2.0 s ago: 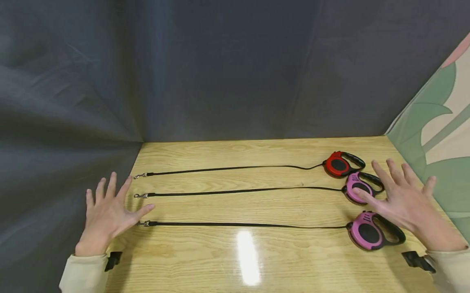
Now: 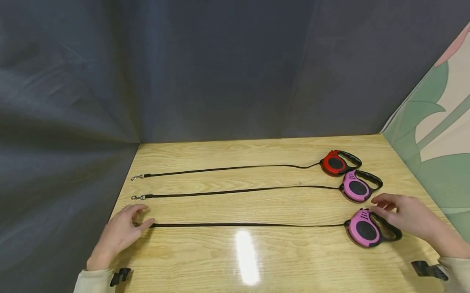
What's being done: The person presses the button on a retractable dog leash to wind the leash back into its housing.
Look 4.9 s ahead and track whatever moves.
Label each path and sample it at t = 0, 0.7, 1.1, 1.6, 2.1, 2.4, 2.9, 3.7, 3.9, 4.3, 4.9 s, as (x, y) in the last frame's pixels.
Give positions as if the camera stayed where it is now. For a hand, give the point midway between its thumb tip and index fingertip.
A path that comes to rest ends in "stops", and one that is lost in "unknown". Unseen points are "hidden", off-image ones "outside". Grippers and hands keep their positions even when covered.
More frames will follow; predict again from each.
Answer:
pink retractable dog leash: (365, 229) (365, 229) (365, 229) (363, 226) (363, 223) (364, 221) (363, 222) (369, 216) (368, 214) (370, 212) (369, 206)
left hand: (158, 213) (153, 226) (148, 228) (146, 233) (144, 234) (143, 230) (144, 233) (138, 220) (134, 215) (133, 214) (136, 212)
right hand: (377, 207) (376, 212) (376, 212) (377, 210) (381, 205) (386, 207) (382, 208) (386, 205) (386, 204) (389, 204) (387, 199)

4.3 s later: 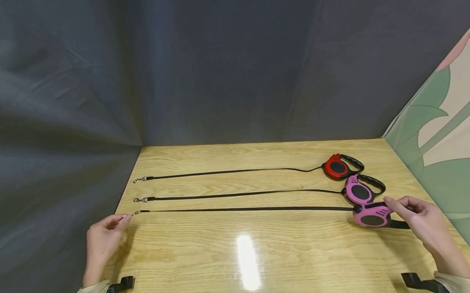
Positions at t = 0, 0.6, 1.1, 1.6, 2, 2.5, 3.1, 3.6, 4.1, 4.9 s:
pink retractable dog leash: (372, 216) (372, 210) (375, 211) (372, 205) (369, 206) (369, 206) (361, 207) (360, 207) (357, 207) (354, 207)
right hand: (392, 208) (390, 204) (394, 203) (397, 200) (393, 198) (394, 199) (386, 199) (385, 199) (382, 199) (378, 199)

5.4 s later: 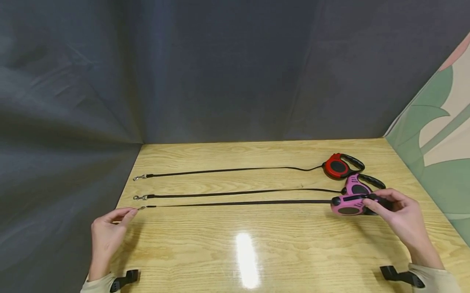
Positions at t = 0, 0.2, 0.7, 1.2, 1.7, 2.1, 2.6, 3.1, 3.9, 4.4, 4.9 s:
pink retractable dog leash: (350, 205) (349, 206) (345, 206) (343, 206) (341, 205) (340, 204) (339, 202) (338, 203) (334, 204) stops
left hand: (140, 209) (142, 210) (144, 209) (147, 210) (149, 209) (149, 209) (150, 209) (152, 210) (156, 211) stops
right hand: (373, 198) (373, 199) (369, 199) (367, 200) (363, 199) (361, 198) (361, 197) (359, 197) (356, 198) (353, 200) (353, 200)

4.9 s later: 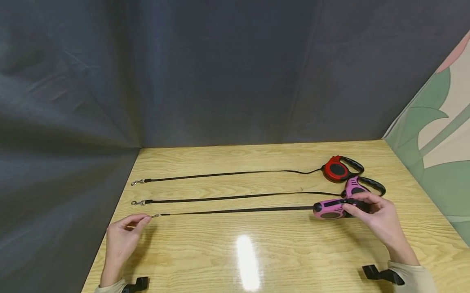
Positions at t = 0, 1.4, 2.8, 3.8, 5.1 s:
pink retractable dog leash: (331, 209) (328, 210) (323, 212) (321, 212) (319, 214)
left hand: (155, 217) (160, 218) (163, 218) (164, 219) (167, 219)
right hand: (352, 203) (349, 206) (344, 207) (340, 208) (339, 209)

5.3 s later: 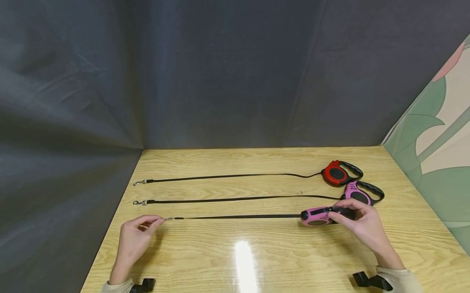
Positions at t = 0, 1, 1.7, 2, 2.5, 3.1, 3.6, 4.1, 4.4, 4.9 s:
left hand: (169, 219) (171, 219) (172, 219) (173, 220) (173, 220) (174, 219) (175, 220) (176, 220) (177, 220) (181, 222)
right hand: (337, 212) (334, 213) (333, 213) (332, 213) (332, 214) (331, 214) stops

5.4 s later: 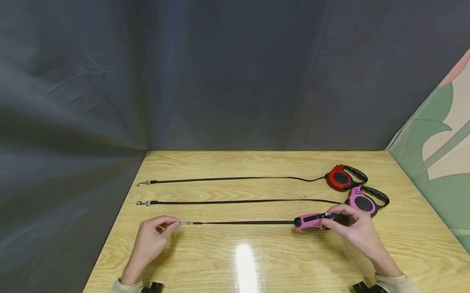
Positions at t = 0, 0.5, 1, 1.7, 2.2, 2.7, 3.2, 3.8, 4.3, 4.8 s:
pink retractable dog leash: (311, 222) (308, 223) (306, 224) (303, 224) (301, 224) (299, 225) (296, 226) (292, 228) (288, 229) (286, 228)
left hand: (186, 223) (190, 224) (192, 225) (196, 227) (199, 227) (200, 227) (201, 228) (206, 230) stops
right hand: (330, 218) (327, 220) (325, 220) (321, 222) (319, 223) (316, 222) (313, 223) (310, 225) (305, 227) (303, 226)

